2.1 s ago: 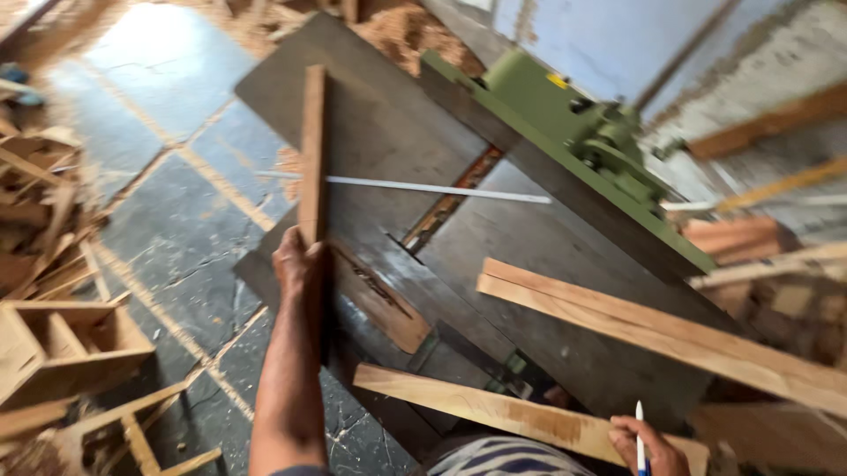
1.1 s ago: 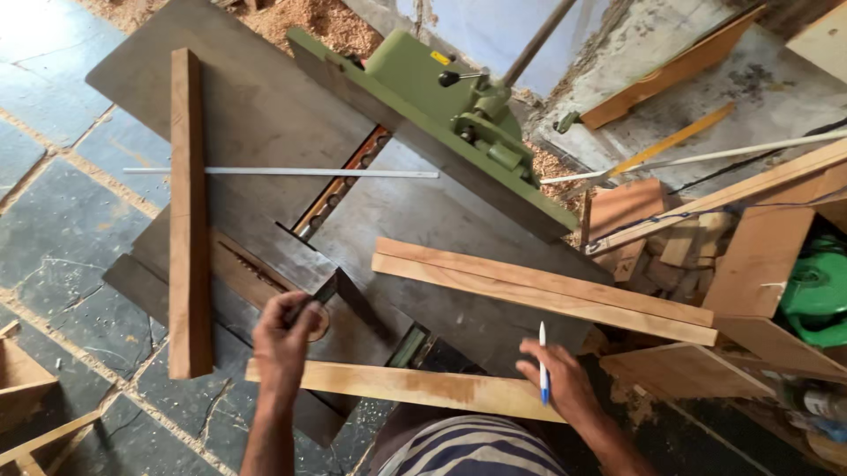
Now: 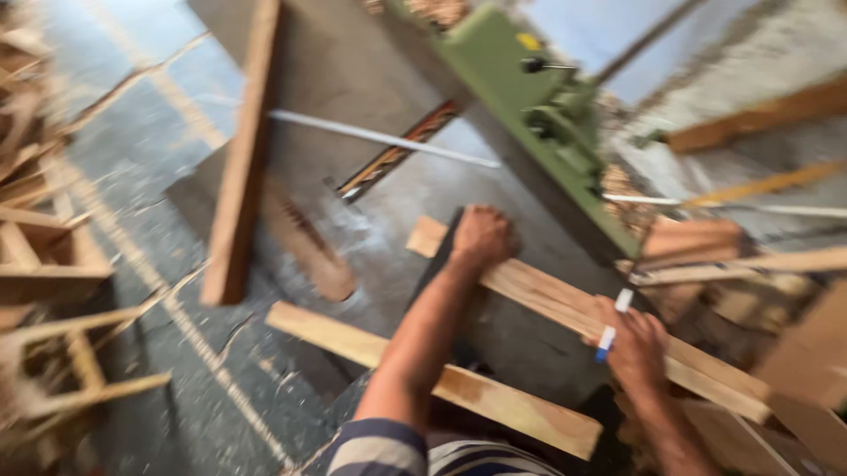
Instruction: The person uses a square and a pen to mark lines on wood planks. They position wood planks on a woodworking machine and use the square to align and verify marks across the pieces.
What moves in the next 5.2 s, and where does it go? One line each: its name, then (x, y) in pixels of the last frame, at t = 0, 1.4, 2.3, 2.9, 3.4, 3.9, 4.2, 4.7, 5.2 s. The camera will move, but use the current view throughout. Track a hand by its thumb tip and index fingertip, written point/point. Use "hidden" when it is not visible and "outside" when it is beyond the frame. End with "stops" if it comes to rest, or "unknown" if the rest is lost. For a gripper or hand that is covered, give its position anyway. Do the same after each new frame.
white pen with blue cap: (614, 325) (479, 217) (448, 193) (439, 209) (427, 234) (415, 244) (490, 230) (590, 388) (543, 409)
metal try square: (439, 258) (445, 258) (445, 263) (454, 268) (437, 270) (431, 272) (432, 250) (415, 295) (359, 368)
yellowish wood plank: (582, 321) (563, 327) stops
reddish wood plank: (589, 309) (564, 303) stops
left hand: (513, 238)/(498, 239) (508, 235)/(503, 226) (471, 225)/(467, 208) (514, 240)/(508, 214) (508, 223)/(499, 216) (501, 218)/(495, 217) (498, 220)/(493, 213) (508, 295)/(506, 278) (436, 386)/(434, 377)
right hand: (586, 335)/(599, 298) (459, 223)/(463, 216) (431, 203)/(438, 201) (422, 218)/(429, 215) (419, 231)/(436, 225) (415, 229)/(443, 213) (466, 231)/(470, 225) (575, 365)/(571, 362) (529, 403)/(535, 383)

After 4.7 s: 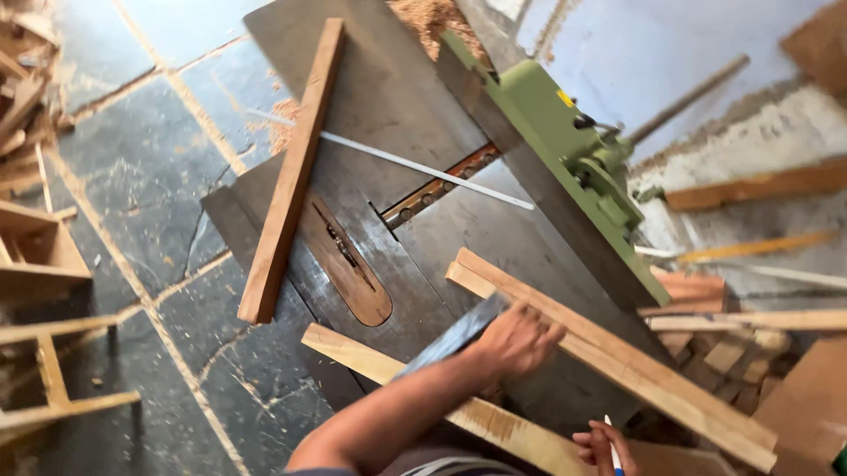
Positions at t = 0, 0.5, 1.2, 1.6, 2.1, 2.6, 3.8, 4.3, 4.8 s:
white pen with blue cap: (614, 447) (571, 466) outside (498, 297) (484, 279) (487, 283) (500, 374) outside (687, 413)
metal try square: (457, 336) (389, 408) (401, 406) (442, 407) (431, 396) (433, 394) (436, 395) (433, 406) (459, 426)
reddish wood plank: (614, 346) (614, 346) (614, 346) (614, 346) (614, 346) (614, 346) (614, 346) (614, 346) (615, 370)
left hand: (553, 345)/(552, 327) (467, 433)/(465, 423) (467, 436)/(475, 418) (434, 424)/(438, 388) (410, 412)/(406, 375) (413, 410)/(408, 373) (418, 411)/(413, 369) (417, 405)/(412, 386) (444, 423)/(440, 410)
right hand: (600, 421)/(593, 418) (558, 459)/(562, 438) (541, 471)/(546, 453) (482, 293)/(482, 288) (468, 269)/(473, 268) (468, 275)/(469, 275) (483, 365)/(483, 356) (552, 466)/(553, 452) (659, 408)/(675, 398)

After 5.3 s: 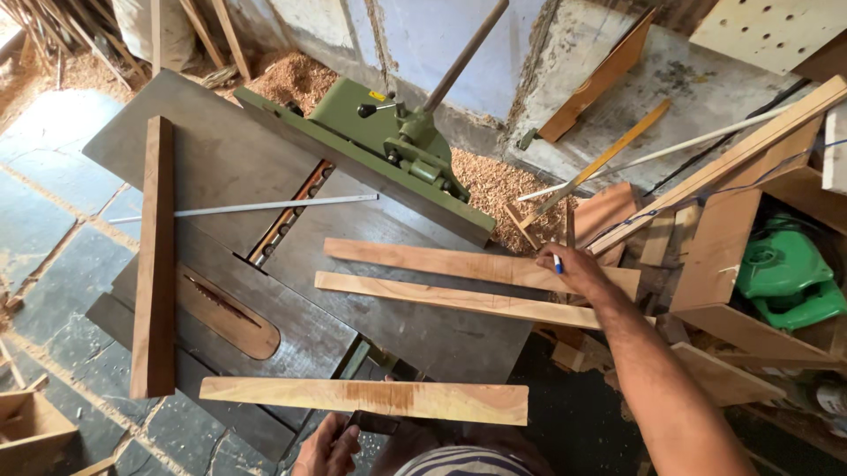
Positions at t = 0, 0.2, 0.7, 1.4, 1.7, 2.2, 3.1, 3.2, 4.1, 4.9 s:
white pen with blue cap: (557, 262) (549, 266) (533, 347) hidden hidden hidden (481, 287) (473, 264) (507, 372) (516, 371)
metal try square: (367, 423) (368, 419) (376, 405) (259, 406) (260, 376) (266, 360) (285, 333) stops
pale plank with brown patch: (368, 397) (368, 397) (368, 397) (368, 397) (368, 397) (368, 397) (368, 397) (368, 397) (376, 379) (390, 382)
yellowish wood plank: (483, 301) (483, 301) (481, 324) (469, 316) stops
left hand: (352, 429)/(353, 423) (356, 427)/(358, 425) (362, 413)/(362, 418) (328, 329)/(323, 332) (333, 327)/(327, 327) (337, 326)/(323, 312) (387, 348)/(386, 314) (386, 351)/(386, 316) (272, 388)/(273, 389) (277, 405)/(276, 401)
right hand: (536, 260)/(538, 259) (533, 271)/(534, 268) (525, 349)/(524, 331) (511, 353)/(515, 334) (520, 356)/(525, 340) (538, 341)/(543, 332) (460, 282)/(462, 280) (456, 265)/(459, 263) (489, 389)/(489, 357) (506, 399)/(498, 376)

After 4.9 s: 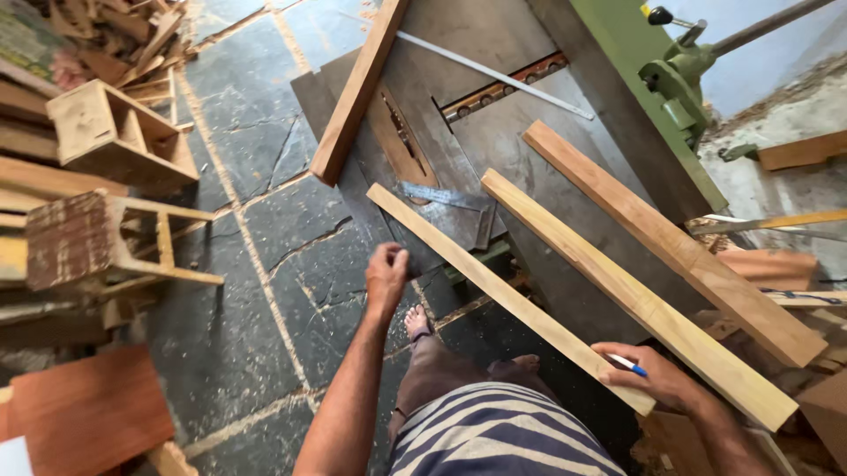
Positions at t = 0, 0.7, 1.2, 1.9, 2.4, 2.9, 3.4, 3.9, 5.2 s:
white pen with blue cap: (625, 362) (594, 331) (504, 252) (530, 292) (519, 270) (476, 195) (635, 356) (528, 317) (579, 315)
brown wood plank: (363, 77) (363, 77) (363, 77) (363, 77) (371, 48) (448, 142) (496, 282) (496, 284) (445, 231)
pale plank with brown patch: (506, 296) (491, 283) (484, 272) stops
left hand: (403, 250)/(398, 247) (425, 233)/(430, 256) (423, 227)/(428, 251) (415, 224)/(415, 250) (335, 164)/(325, 154) (461, 288)/(434, 232) (393, 194)/(421, 200) (393, 235)/(405, 240) (364, 167)/(386, 170)
right hand: (604, 378)/(596, 355) (573, 321)/(578, 303) (482, 256)/(484, 257) (520, 300)/(526, 270) (501, 259)/(507, 249) (440, 197)/(455, 176) (606, 371)/(604, 335) (500, 308)/(501, 291) (542, 322)/(552, 300)

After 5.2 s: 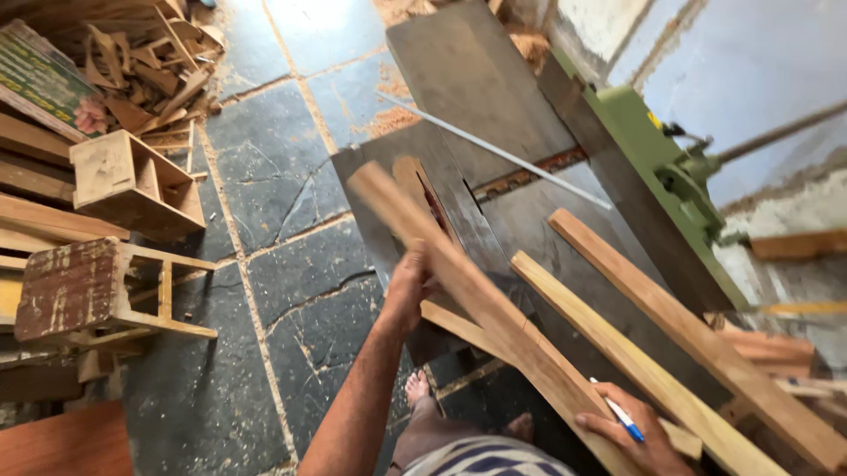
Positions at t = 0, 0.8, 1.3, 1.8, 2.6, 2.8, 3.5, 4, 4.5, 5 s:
white pen with blue cap: (618, 411) (501, 240) (595, 391) (486, 351) (475, 226) (481, 237) (410, 286) (406, 294) (530, 415) outside
metal try square: (464, 276) (464, 276) (464, 276) (464, 276) (464, 276) (464, 276) (464, 276) (464, 276) (464, 276) (501, 298)
brown wood plank: (487, 312) (452, 158) (452, 170) (452, 170) (439, 164) (428, 161) (373, 194) (377, 220) (425, 256) (425, 256)
pale plank with brown patch: (483, 338) (483, 338) (521, 348) (423, 260) (365, 215) (362, 214) (360, 202) (364, 228) (409, 259) (409, 259)
left hand: (418, 244)/(434, 246) (445, 323)/(447, 337) (447, 297)/(452, 328) (406, 241)/(392, 245) (383, 206)/(353, 185) (382, 203)/(350, 183) (362, 197)/(345, 185) (377, 216)/(385, 189) (459, 296)/(476, 267) (490, 280)/(490, 251)
right hand: (581, 416)/(587, 391) (488, 233)/(502, 218) (583, 403)/(583, 362) (470, 356)/(486, 329) (457, 227)/(483, 208) (459, 241)/(483, 226) (380, 295)/(418, 264) (375, 300)/(416, 274) (518, 397)/(535, 400) outside

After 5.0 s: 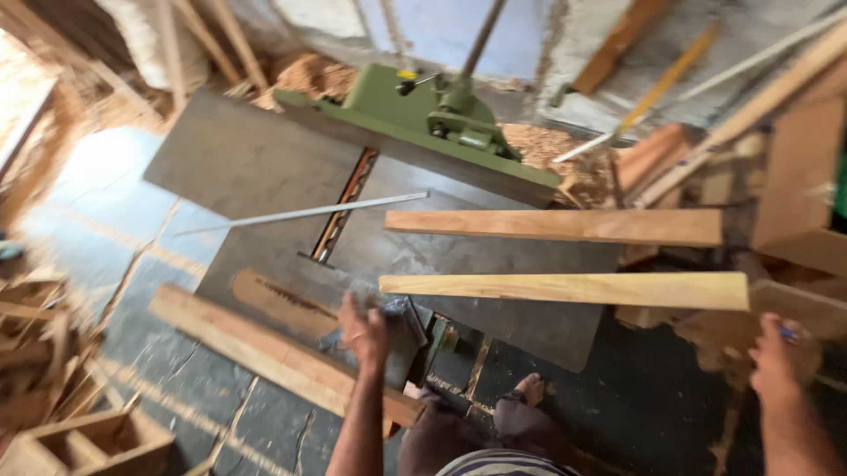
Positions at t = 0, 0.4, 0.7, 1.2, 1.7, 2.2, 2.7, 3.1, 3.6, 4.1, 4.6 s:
white pen with blue cap: (786, 332) (777, 319) (803, 328) (829, 304) (593, 295) (602, 294) (606, 278) (551, 254) (438, 256) (429, 254) (484, 219)
metal try square: (394, 311) (378, 315) (378, 315) (375, 331) (397, 311) (438, 244) (445, 319) (443, 316) (464, 310) (454, 308) (450, 311)
yellowish wood plank: (566, 287) (571, 285) (589, 287) (606, 307) (577, 289) (577, 288) (565, 275) (552, 266) stops
left hand: (374, 307)/(350, 288) (474, 298)/(465, 260) (505, 293)/(502, 262) (439, 341)/(411, 337) (402, 321)/(394, 323) (454, 237)/(449, 228) (491, 253)/(483, 253) (487, 253)/(484, 252) (506, 246)/(489, 234) (498, 244)/(479, 231) (493, 249)/(486, 246)
right hand: (784, 306)/(799, 310) (749, 289)/(734, 288) (769, 298)/(750, 298) (793, 262)/(805, 268) (586, 311)/(571, 283) (596, 309)/(580, 288) (600, 293)/(584, 274) (536, 263)/(523, 247) (429, 273)/(431, 268) (419, 267)/(421, 263) (469, 226)/(465, 221)

